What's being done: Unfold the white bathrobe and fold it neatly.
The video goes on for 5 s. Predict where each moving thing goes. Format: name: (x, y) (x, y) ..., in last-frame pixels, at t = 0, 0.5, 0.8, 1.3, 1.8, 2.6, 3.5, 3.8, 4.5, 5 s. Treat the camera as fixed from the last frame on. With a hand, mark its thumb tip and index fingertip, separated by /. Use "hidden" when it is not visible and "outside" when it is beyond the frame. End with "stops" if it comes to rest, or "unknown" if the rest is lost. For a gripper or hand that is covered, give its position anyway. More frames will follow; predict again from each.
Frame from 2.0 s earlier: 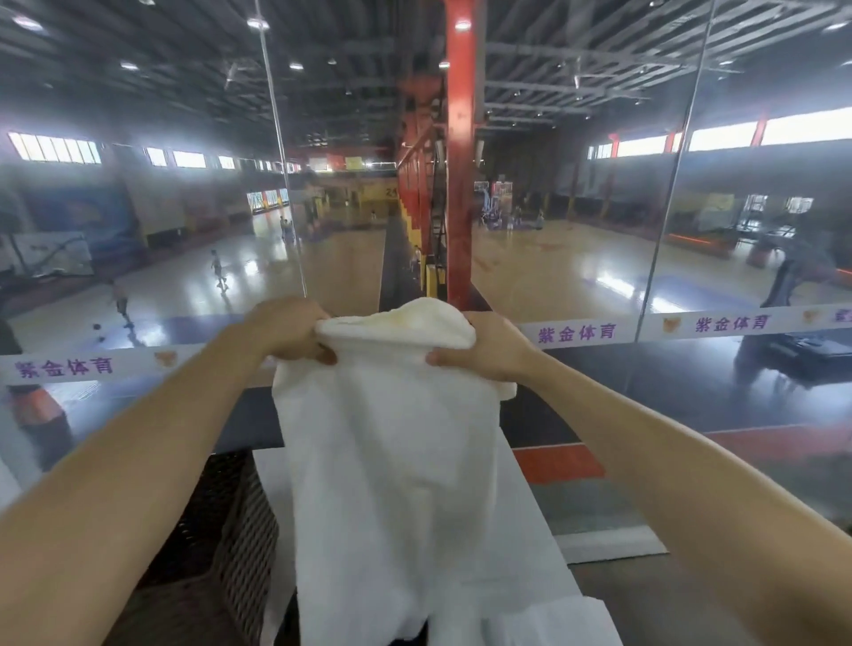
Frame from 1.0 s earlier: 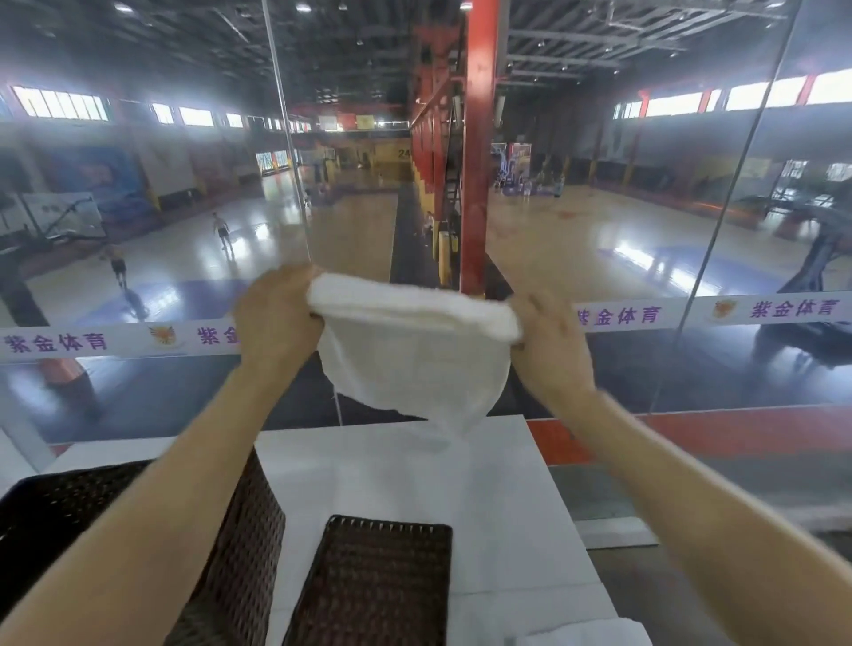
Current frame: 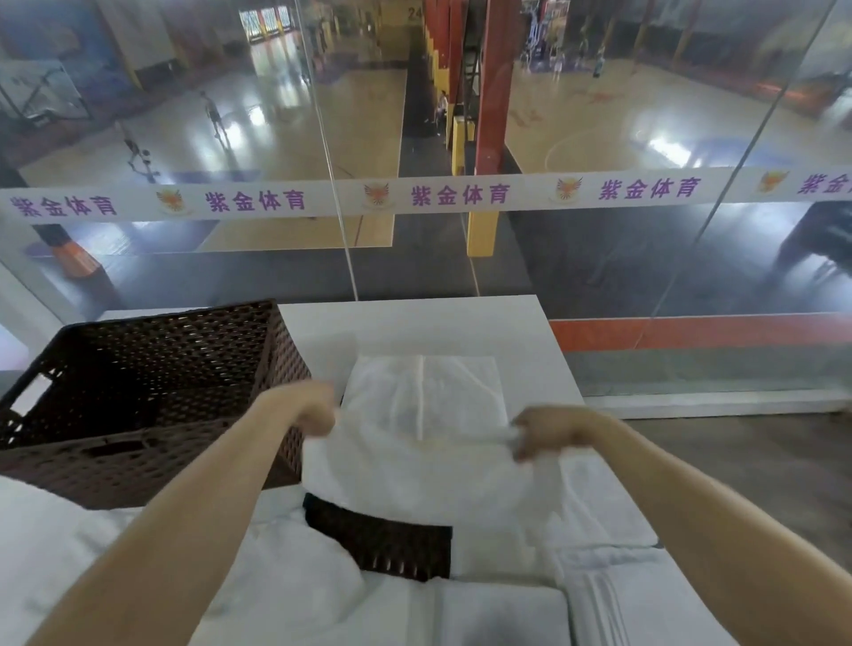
white towel with faint yellow stain: (423, 446) (425, 423) (418, 429) (396, 449) (400, 411) (415, 339) (428, 395) (429, 381) (403, 362) (416, 442)
left hand: (310, 424)/(317, 423) (347, 449)/(323, 447) (318, 485)/(310, 487) (299, 529)/(287, 533) (298, 412)/(300, 414) (283, 282)/(278, 285) (336, 332)/(331, 329) (334, 309)/(327, 309) (263, 279)/(253, 277) (325, 362)/(320, 359)
right hand: (517, 456)/(516, 445) (482, 467)/(483, 454) (494, 505)/(499, 478) (493, 512)/(493, 515) (515, 389)/(517, 381) (565, 284)/(566, 285) (531, 344)/(528, 352) (544, 337)/(539, 341) (552, 299)/(541, 304) (512, 361)/(512, 368)

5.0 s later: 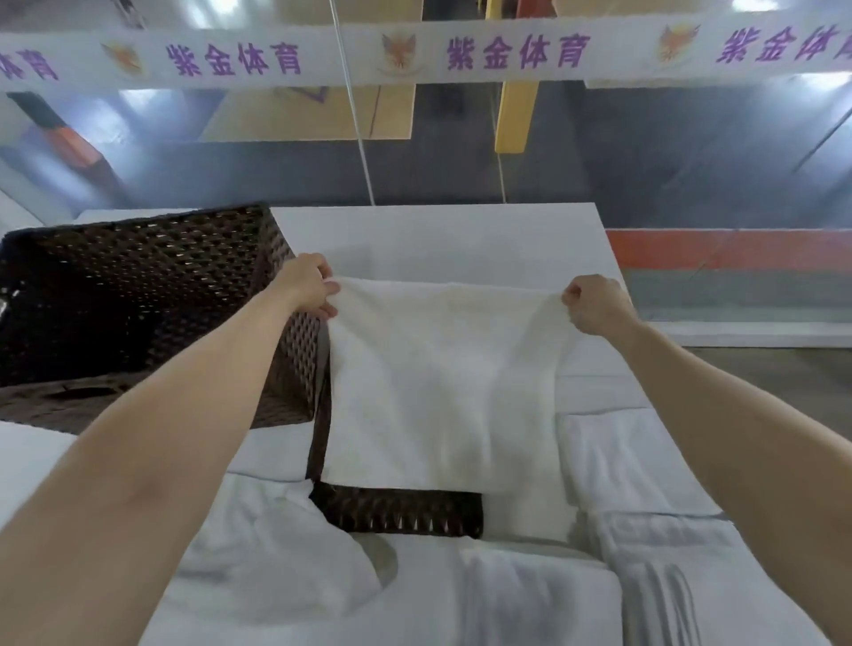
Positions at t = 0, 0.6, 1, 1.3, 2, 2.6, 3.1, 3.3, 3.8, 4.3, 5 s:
white towel with faint yellow stain: (445, 386) (443, 406) (441, 426) (441, 425) (443, 425) (438, 427) (446, 327) (446, 387) (437, 386) (444, 388) (503, 366)
left hand: (335, 286)/(329, 283) (320, 399)/(320, 391) (324, 475)/(320, 465) (391, 409)/(389, 381) (403, 408)/(397, 370) (358, 401)/(364, 380) (329, 359)/(344, 339) (362, 442)/(355, 415) (382, 357)/(355, 336) (381, 356)/(339, 359) (465, 309)/(455, 301)
right hand: (571, 295)/(569, 302) (573, 405)/(567, 405) (574, 472)/(576, 484) (480, 408)/(494, 378) (485, 411)/(504, 372) (509, 401)/(507, 386) (541, 379)/(535, 355) (505, 435)/(514, 426) (475, 372)/(494, 338) (474, 374)/(495, 337) (442, 362)/(501, 322)

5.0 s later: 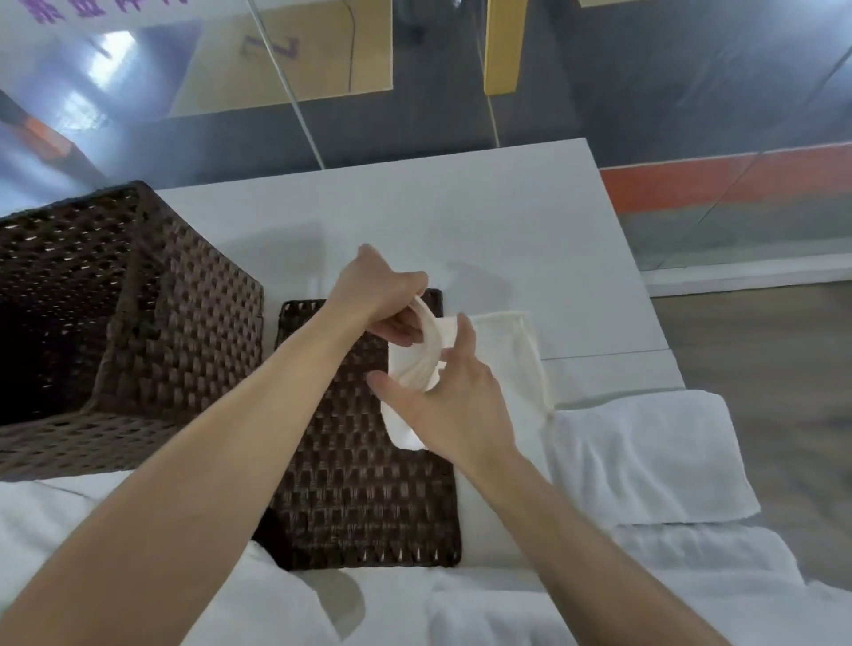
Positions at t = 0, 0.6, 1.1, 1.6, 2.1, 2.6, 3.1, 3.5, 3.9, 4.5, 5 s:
white towel with faint yellow stain: (459, 373) (479, 376) (474, 362) (393, 638) outside outside outside outside outside stops
white towel with small label: (93, 559) (93, 559) (93, 559) (93, 559) (93, 559) (93, 559) (93, 559) (93, 559) (93, 559) (55, 610) outside
dark brown wicker basket: (113, 333) (113, 333) (113, 333) (113, 333) (113, 333) (113, 333) (113, 333) (113, 333) (113, 333) (15, 343) outside
left hand: (416, 295)/(404, 285) (472, 346)/(430, 363) (475, 354)/(455, 302) (343, 547)/(355, 429) outside outside/(405, 609) (485, 617)/(476, 569) (453, 634)/(450, 580) (151, 574)/(139, 528) outside outside
right hand: (380, 373)/(461, 309) (537, 376)/(540, 373) (503, 355)/(556, 238) (657, 427)/(492, 436) outside outside outside/(553, 612) outside/(548, 614) (265, 631)/(286, 580) (158, 588)/(171, 590) outside

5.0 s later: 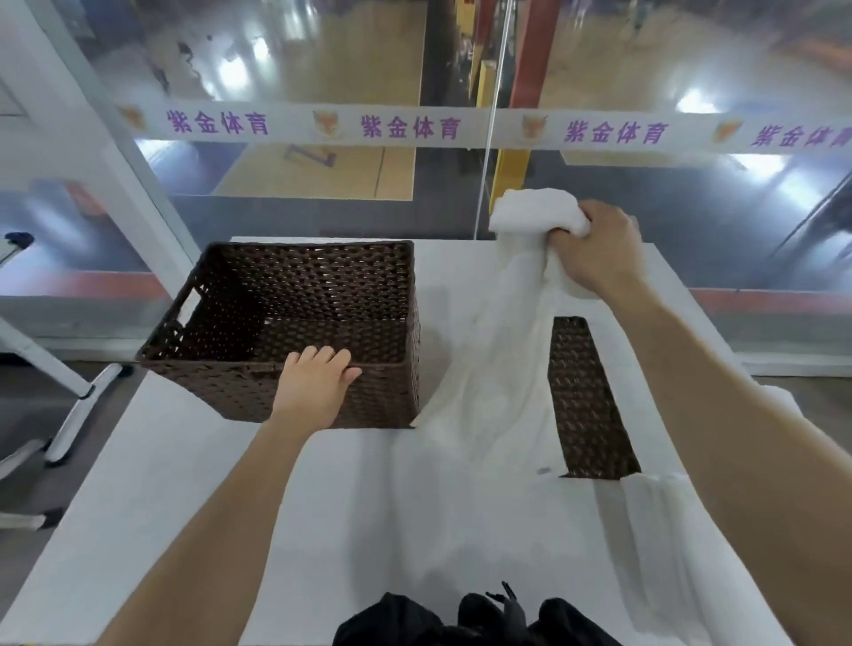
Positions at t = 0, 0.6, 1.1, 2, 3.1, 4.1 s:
white towel with small label: (506, 340) (524, 360) (531, 330) (531, 371) (529, 362) (532, 370)
dark brown wicker basket: (293, 333) (280, 351) stops
left hand: (353, 366)/(337, 369) (543, 284)/(534, 290) (533, 198)/(554, 199) (479, 302)/(456, 307) (430, 388)/(447, 396) (486, 263)/(474, 246)
right hand: (561, 231)/(564, 230) (574, 315)/(572, 302) (585, 304)/(595, 263) (639, 345)/(649, 337) (634, 425)/(621, 422) (671, 330)/(675, 339)

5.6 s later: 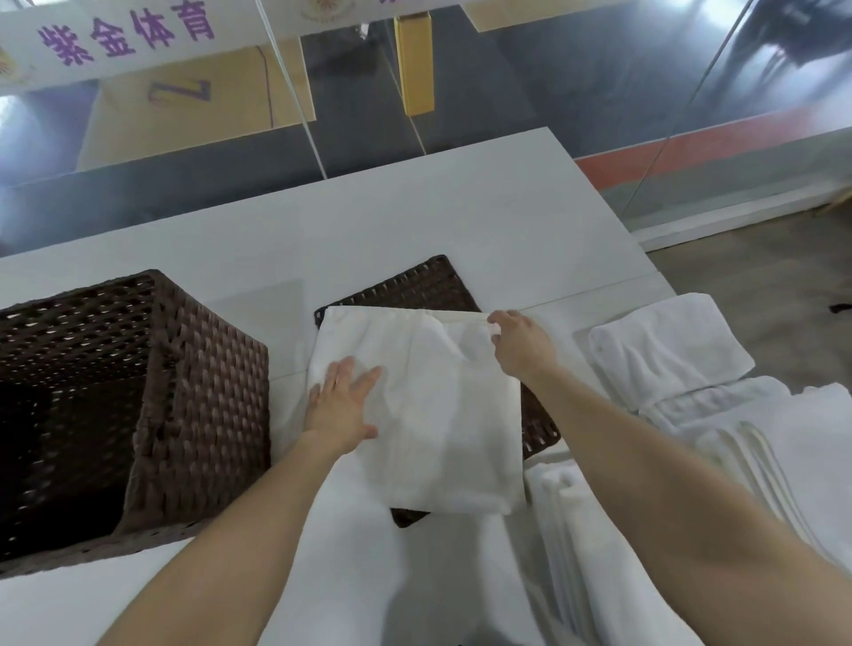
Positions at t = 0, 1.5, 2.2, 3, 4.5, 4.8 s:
white towel with small label: (419, 406) (412, 411) (390, 426) (398, 401) (413, 406) (416, 406)
left hand: (377, 428)/(376, 364) (320, 514)/(321, 502) (290, 415)/(293, 417) (328, 382)/(326, 365) (319, 432)/(300, 424) (341, 417)/(290, 432)
right hand: (500, 339)/(494, 323) (489, 511)/(476, 488) (487, 390)/(492, 382) (443, 369)/(437, 337) (442, 398)/(446, 371) (420, 412)/(430, 367)

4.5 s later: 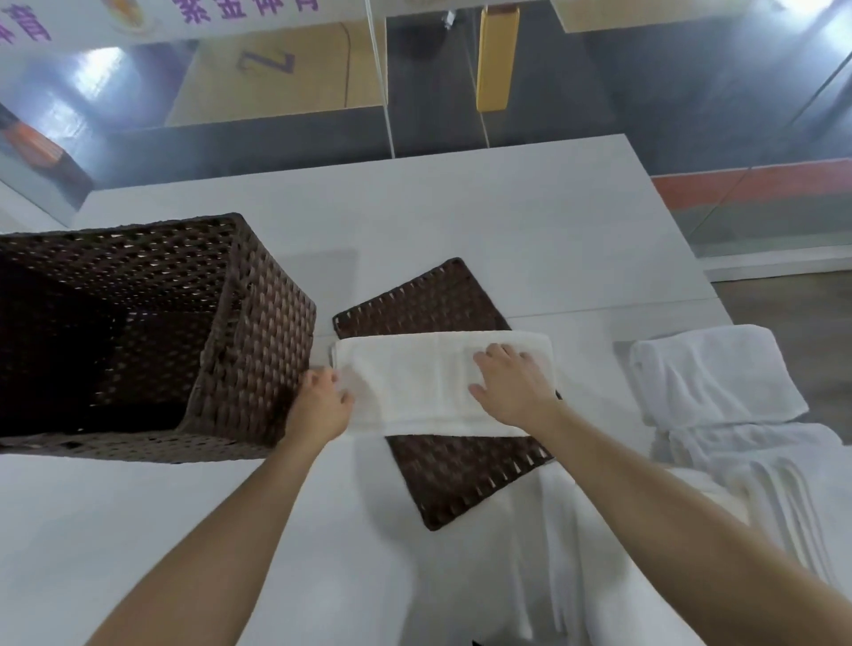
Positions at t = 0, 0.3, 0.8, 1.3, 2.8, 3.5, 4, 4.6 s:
white towel with small label: (442, 384) (444, 386) (457, 376) (499, 382) (591, 442) (662, 585) (656, 569) (666, 581)
left hand: (350, 391)/(334, 381) (372, 382)/(322, 389) (421, 346)/(400, 318) (453, 383)/(440, 379) (500, 379)/(501, 343) (622, 535)/(583, 536) (607, 517)/(556, 483) (623, 540)/(614, 481)
right hand: (472, 381)/(479, 357) (447, 391)/(464, 351) (485, 324)/(472, 351) (523, 340)/(535, 336) (747, 384)/(705, 364) (720, 574)/(735, 519) (713, 567)/(755, 516) (688, 583)/(696, 516)

